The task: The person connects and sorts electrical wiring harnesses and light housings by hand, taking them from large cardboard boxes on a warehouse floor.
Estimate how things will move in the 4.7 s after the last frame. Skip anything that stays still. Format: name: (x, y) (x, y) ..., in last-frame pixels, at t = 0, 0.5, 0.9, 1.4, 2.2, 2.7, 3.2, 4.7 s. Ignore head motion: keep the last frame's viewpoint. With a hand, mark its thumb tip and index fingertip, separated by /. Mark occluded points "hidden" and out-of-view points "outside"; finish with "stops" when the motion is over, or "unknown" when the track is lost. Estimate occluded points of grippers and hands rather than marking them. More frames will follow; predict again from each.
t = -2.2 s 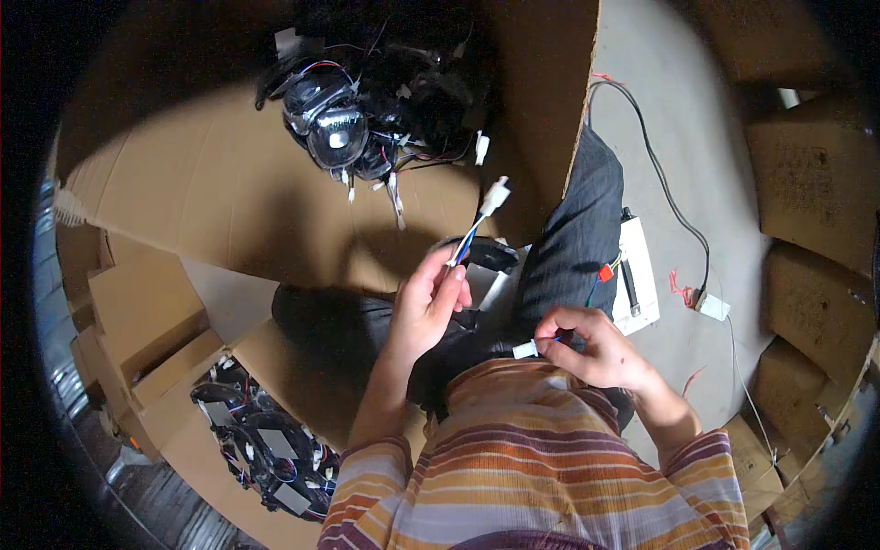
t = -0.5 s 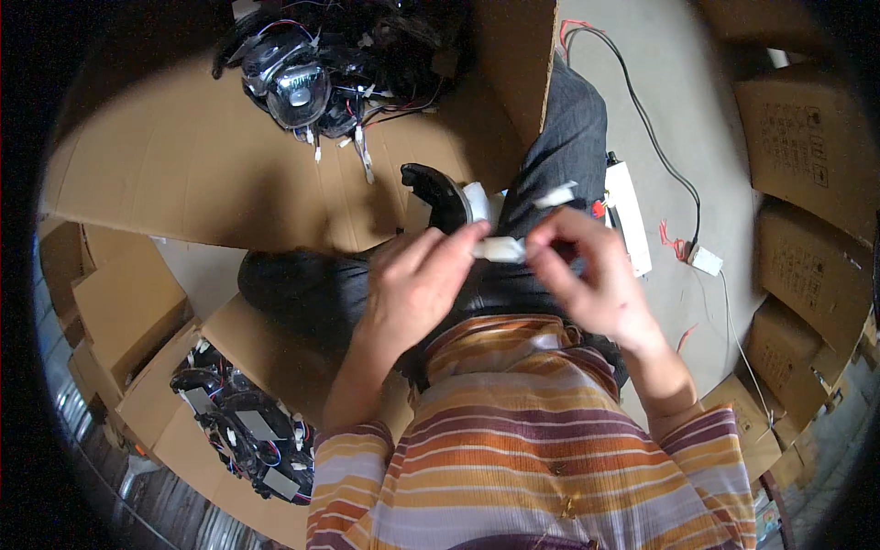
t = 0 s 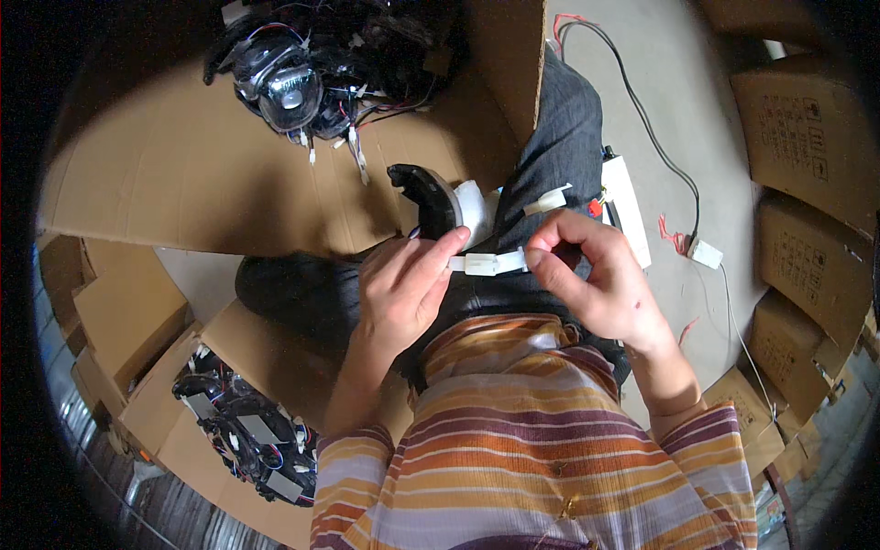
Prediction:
black headlight housing with wires: (430, 203) (433, 211) (448, 227) (430, 223) (284, 382) (203, 384) stops
black headlight housing with wires: hidden hidden hidden hidden hidden hidden (406, 88) (384, 224)
white test connector with lead: (510, 261) (553, 259) (570, 296) (552, 290) (564, 261) (561, 254) (556, 219) (477, 293)
left hand: (444, 264)/(466, 230) (442, 275)/(459, 251) (459, 284)/(466, 271) (454, 273)/(454, 263) (232, 521)/(228, 502) (333, 302)/(336, 297) (412, 107)/(422, 120) (421, 259)/(414, 211)
right hand: (532, 268)/(534, 261) (576, 263)/(573, 262) (591, 293)/(588, 297) (580, 295)/(575, 301) (587, 263)/(583, 268) (580, 255)/(577, 260) (579, 221)/(574, 225) (500, 290)/(500, 286)

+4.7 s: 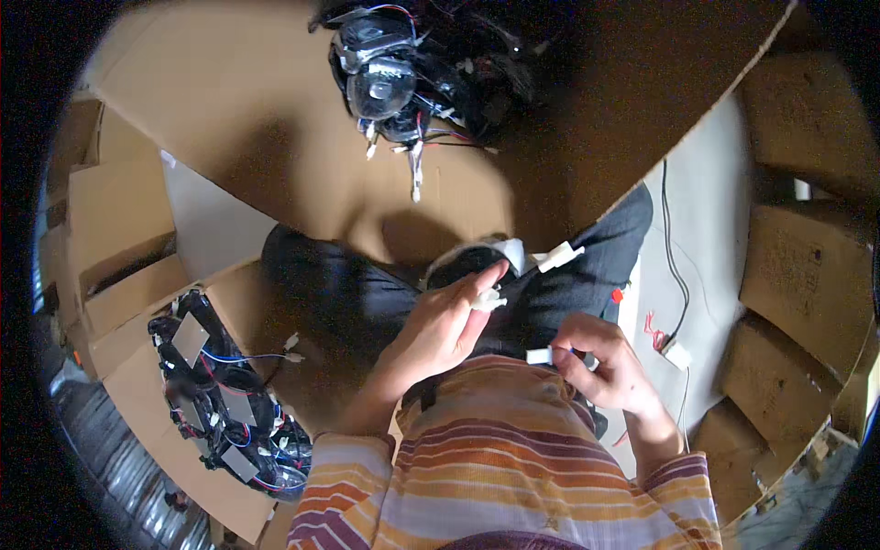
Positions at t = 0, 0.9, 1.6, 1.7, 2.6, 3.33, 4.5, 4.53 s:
black headlight housing with wires: (467, 268) (479, 326) (485, 310) (483, 306) (488, 322) (367, 446) (304, 473) (296, 467)
white test connector with lead: (539, 356) (530, 395) (598, 380) (589, 389) (563, 401) (626, 337) (549, 342) (547, 344)
left hand: (489, 310)/(501, 269) (497, 432)/(485, 430) (485, 379)/(495, 377) (486, 376)/(496, 373) (477, 377)/(471, 397) (382, 462)/(394, 461) (322, 470)/(322, 471) (330, 460)/(331, 459)
right hand: (560, 359)/(559, 356) (552, 402)/(553, 392) (614, 378)/(613, 375) (605, 390)/(603, 385) (592, 413)/(592, 399) (634, 346)/(637, 349) (575, 342)/(572, 339) (571, 345)/(568, 341)

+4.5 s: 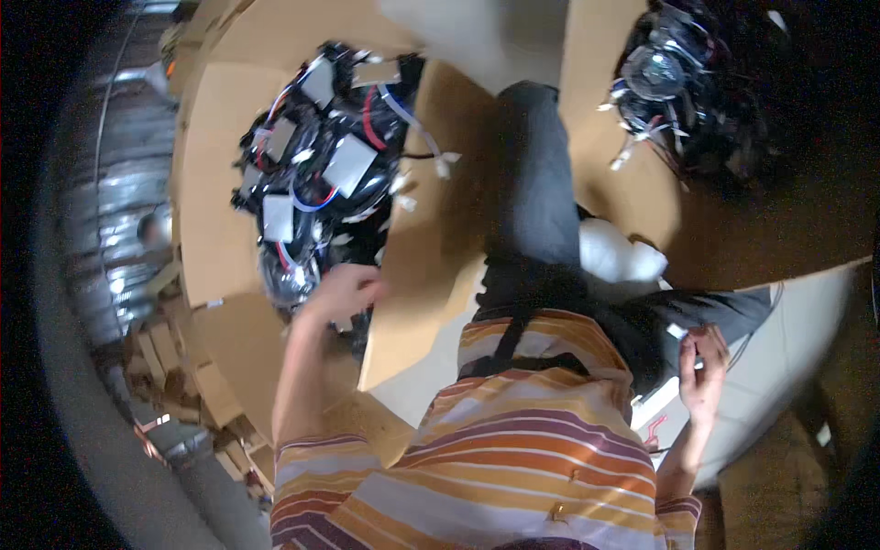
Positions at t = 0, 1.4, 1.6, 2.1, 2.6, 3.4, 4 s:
black headlight housing with wires: (652, 73) (652, 73) (652, 73) (652, 73) (646, 79) (655, 135) (654, 147)
white test connector with lead: (677, 331) (653, 325) (658, 335) (649, 341) (658, 308) (663, 302) (663, 299)
cardboard box with flaps: (323, 199) (346, 196) (326, 222) (344, 127) stops
left hand: (378, 283)/(376, 284) (360, 282)/(338, 266) (308, 190)/(280, 189) (633, 154)/(623, 147) (646, 69)/(634, 60) (650, 144)/(648, 154) (637, 144)/(637, 151)
right hand: (693, 344)/(692, 340) (668, 339)/(671, 339) (670, 349)/(674, 349) (657, 361)/(658, 344) (669, 333)/(670, 315) (675, 317)/(674, 309) (677, 315)/(675, 304)

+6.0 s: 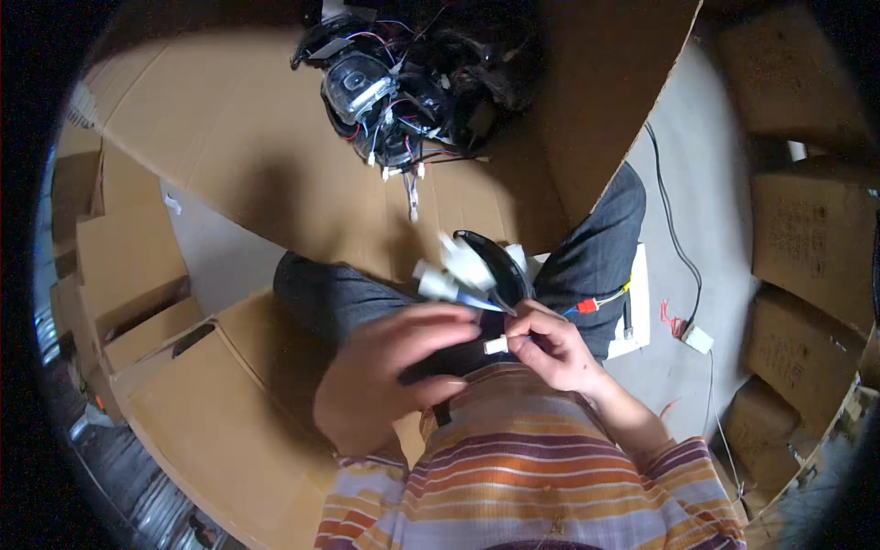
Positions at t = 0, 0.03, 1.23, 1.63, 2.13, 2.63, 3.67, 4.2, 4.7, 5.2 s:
black headlight housing with wires: (488, 275) (483, 281) (459, 285) (493, 286) (459, 275) (506, 292) (507, 295) (540, 327) (154, 412) hidden
white test connector with lead: (496, 345) (494, 345) (531, 350) (529, 336) (564, 338) (562, 342) (565, 367) (576, 344) (584, 344) (574, 343)
left hand: (458, 382)/(468, 333) (445, 373)/(451, 325) (482, 346)/(477, 354) (494, 344)/(483, 350) (467, 326)/(479, 311) (468, 338)/(476, 329) (488, 350)/(492, 359) (501, 345)/(503, 357) unknown
right hand: (511, 345)/(510, 343) (509, 345)/(508, 343) (553, 350)/(550, 343) (551, 340)/(552, 332) (582, 341)/(578, 334) (584, 344)/(578, 339) (586, 367)/(588, 355) (595, 349)/(599, 339) (604, 344)/(602, 343) (594, 343)/(592, 339)

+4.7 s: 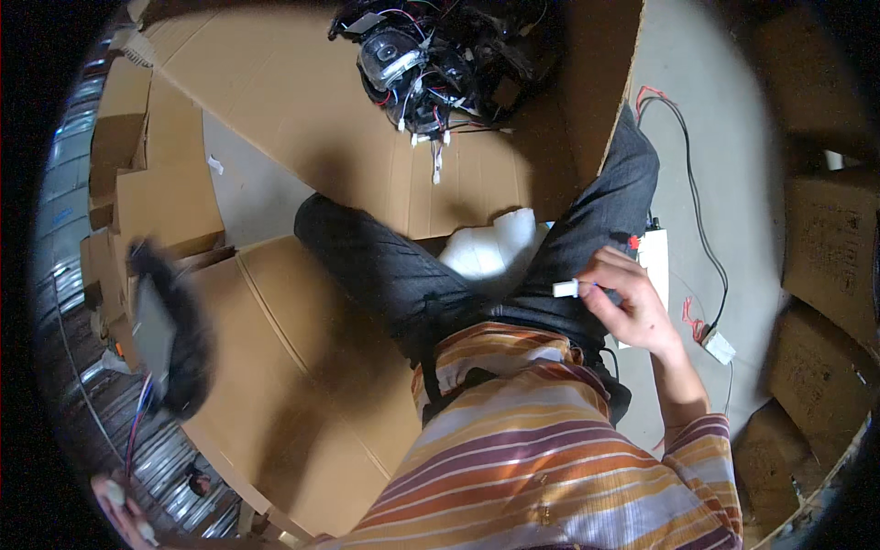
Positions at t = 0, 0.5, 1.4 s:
white test connector with lead: (565, 289) (558, 289) (549, 330)
large open cardboard box: (419, 110) (419, 110) (412, 39)
left hand: (144, 517)/(144, 509) (124, 340)/(128, 344) (250, 34)/outside
right hand: (587, 292)/(585, 290) (579, 293)/(578, 288) (567, 336)/(565, 335)

